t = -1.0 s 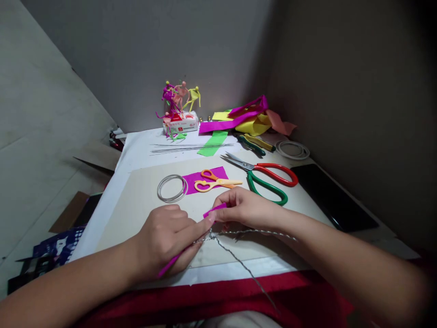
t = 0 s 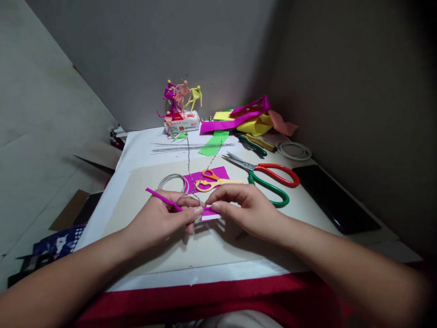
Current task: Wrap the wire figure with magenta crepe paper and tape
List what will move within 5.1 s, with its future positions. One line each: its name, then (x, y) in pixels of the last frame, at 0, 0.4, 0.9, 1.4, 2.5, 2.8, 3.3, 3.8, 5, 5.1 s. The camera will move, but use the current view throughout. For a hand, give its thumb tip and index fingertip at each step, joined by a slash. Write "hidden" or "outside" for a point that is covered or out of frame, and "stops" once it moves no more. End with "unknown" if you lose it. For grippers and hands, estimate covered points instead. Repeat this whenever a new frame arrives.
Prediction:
wire figure with magenta-wrapped arms: (193, 199) (190, 195) (190, 199) (199, 207) (192, 204) (194, 203) (192, 203) (191, 201) (186, 198) (186, 198)
white tape backing strip: (211, 217) (207, 213) hidden hidden hidden (208, 220) (207, 223) (207, 220) (199, 211) hidden
left hand: (203, 211)/(201, 219) (197, 203)/(189, 217) (202, 213)/(195, 228) (203, 217)/(204, 214) (203, 215)/(202, 222) (205, 216)/(197, 224) (203, 216)/(198, 230) (204, 214)/(193, 233) (200, 205)/(194, 220) (202, 206)/(195, 221)
right hand: (212, 205)/(209, 208) (219, 220)/(199, 208) (215, 215)/(212, 218) (208, 210)/(218, 220) (215, 204)/(210, 209) (213, 212)/(208, 215) (212, 215)/(208, 220) (210, 212)/(209, 216) (217, 213)/(205, 214) (216, 213)/(203, 215)

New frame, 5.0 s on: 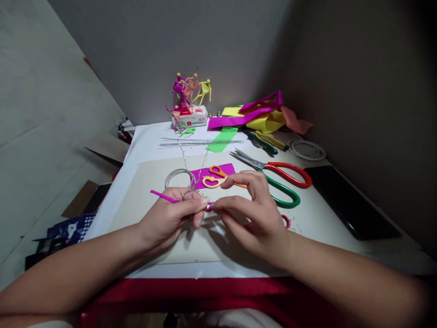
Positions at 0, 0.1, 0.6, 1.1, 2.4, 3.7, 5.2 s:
wire figure with magenta-wrapped arms: (195, 193) (195, 193) (196, 193) (198, 195) (203, 198) (197, 192) (197, 195)
white tape backing strip: (208, 207) hidden hidden hidden (219, 212) (212, 210) hidden
left hand: (209, 201)/(202, 216) (211, 202)/(203, 217) (211, 202)/(206, 215) (213, 206)/(204, 223) (221, 212)/(214, 214) (207, 206)/(206, 217) (207, 212)/(206, 226)
right hand: (226, 209)/(215, 210) (225, 210)/(212, 211) (222, 211)/(211, 210) (224, 209)/(212, 216) (224, 207)/(219, 213) (215, 211)/(224, 198) (225, 212)/(215, 215)

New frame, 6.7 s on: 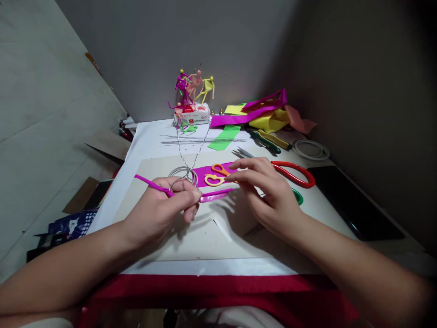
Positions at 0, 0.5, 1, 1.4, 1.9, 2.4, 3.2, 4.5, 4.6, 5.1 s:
wire figure with magenta-wrapped arms: (187, 182) (200, 201) (195, 187) (194, 186) (195, 188) (203, 200) (206, 203) (203, 191) (200, 188) (203, 182)
left hand: (201, 193)/(196, 210) (208, 209)/(206, 225) (207, 197)/(202, 214) (209, 195)/(202, 208) (209, 199)/(205, 216) (211, 207)/(207, 225) (213, 209)/(210, 226) (215, 202)/(208, 217) (213, 198)/(207, 213) (214, 197)/(220, 191)
right hand: (244, 185)/(228, 184) (229, 192)/(221, 193) (236, 205)/(222, 195) (235, 199)/(225, 196) (233, 195)/(231, 200) (231, 194)/(234, 201) (222, 208)/(226, 211) (226, 203)/(222, 203) (228, 200)/(222, 199) (223, 204)/(215, 207)

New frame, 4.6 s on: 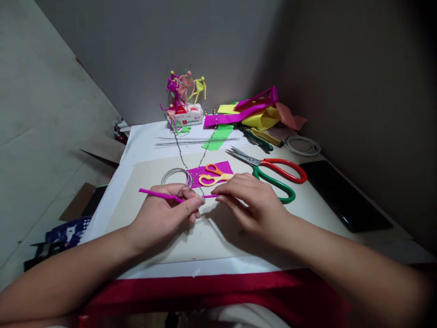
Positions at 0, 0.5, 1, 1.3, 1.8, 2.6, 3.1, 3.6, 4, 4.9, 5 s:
wire figure with magenta-wrapped arms: (191, 189) (194, 183) (190, 182) (191, 192) (179, 179) (159, 167) (160, 172) (170, 184) (170, 184) (167, 181) (164, 180)
small red scissors: hidden (273, 210) (273, 210) (273, 210) (265, 207) (255, 204) (222, 213) (226, 213) (227, 211) (230, 207) (230, 202)
left hand: (204, 198)/(198, 214) (205, 197)/(211, 191) (200, 188)/(203, 186) (203, 202)/(207, 207) (195, 194)/(196, 213) (185, 175)/(183, 194) (187, 176)/(193, 187) (197, 186)/(202, 198) (195, 186)/(200, 199) stops
right hand: (219, 199)/(213, 198) (214, 203)/(207, 207) (213, 207)/(217, 224) (217, 218)/(220, 237) (243, 191)/(226, 189) (259, 209)/(255, 210) (213, 223)/(233, 226) (216, 227)/(238, 229) (216, 221)/(237, 228) (220, 216)/(236, 226) (223, 212)/(238, 221)

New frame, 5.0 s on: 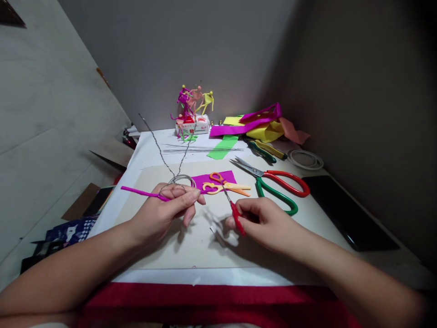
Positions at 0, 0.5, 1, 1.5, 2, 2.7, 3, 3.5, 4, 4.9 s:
wire figure with magenta-wrapped arms: (173, 186) (183, 194) (192, 202) (202, 212) (207, 203) (219, 207) (224, 207) (223, 211) (214, 218) (210, 229)
left hand: (200, 192)/(203, 209) (206, 204)/(210, 222) (213, 215)/(217, 231) (216, 226)/(218, 239) (217, 212)/(221, 217) (219, 229)/(220, 238) (215, 210)/(214, 221) (213, 207)/(209, 222) (216, 208)/(218, 218) (209, 222)/(199, 230)
right hand: (226, 220)/(240, 231) (237, 220)/(237, 217) (239, 213)/(243, 224) (225, 226)/(224, 231) (222, 214)/(227, 222) (240, 212)/(228, 206) (228, 218)/(228, 224) (237, 196)/(234, 190) (231, 208)/(225, 209) (224, 170)/(225, 164)

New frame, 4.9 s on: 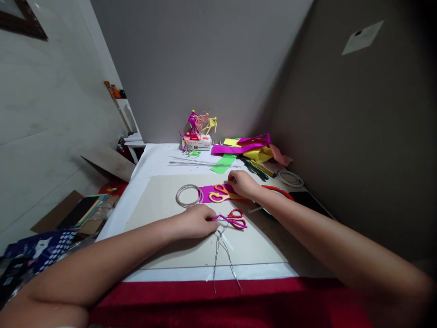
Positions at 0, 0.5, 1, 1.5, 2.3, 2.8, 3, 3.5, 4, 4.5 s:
wire figure with magenta-wrapped arms: (221, 231) (218, 226) (216, 221) (216, 221) (223, 208) (233, 190) (230, 195) stops
magenta crepe paper rectangle: (214, 193) (219, 183) (243, 165) (224, 216) (204, 180) (219, 218) (221, 221) (221, 228) stops
left hand: (220, 225)/(211, 231) (215, 218)/(205, 224) (217, 199)/(211, 203) (226, 212)/(223, 221) (204, 179)/(206, 179) (218, 214)/(222, 213) (216, 219)/(226, 217) (215, 221)/(226, 220) (226, 210)/(224, 219) (226, 212)/(227, 219)
right hand: (227, 182)/(227, 177) (227, 175)/(228, 170) (247, 155)/(248, 142) (231, 189)/(229, 180) (231, 201)/(232, 203) (244, 190)/(247, 193) (241, 194)/(245, 195) (239, 193)/(243, 194) (240, 190)/(244, 191) (241, 189)/(245, 191)

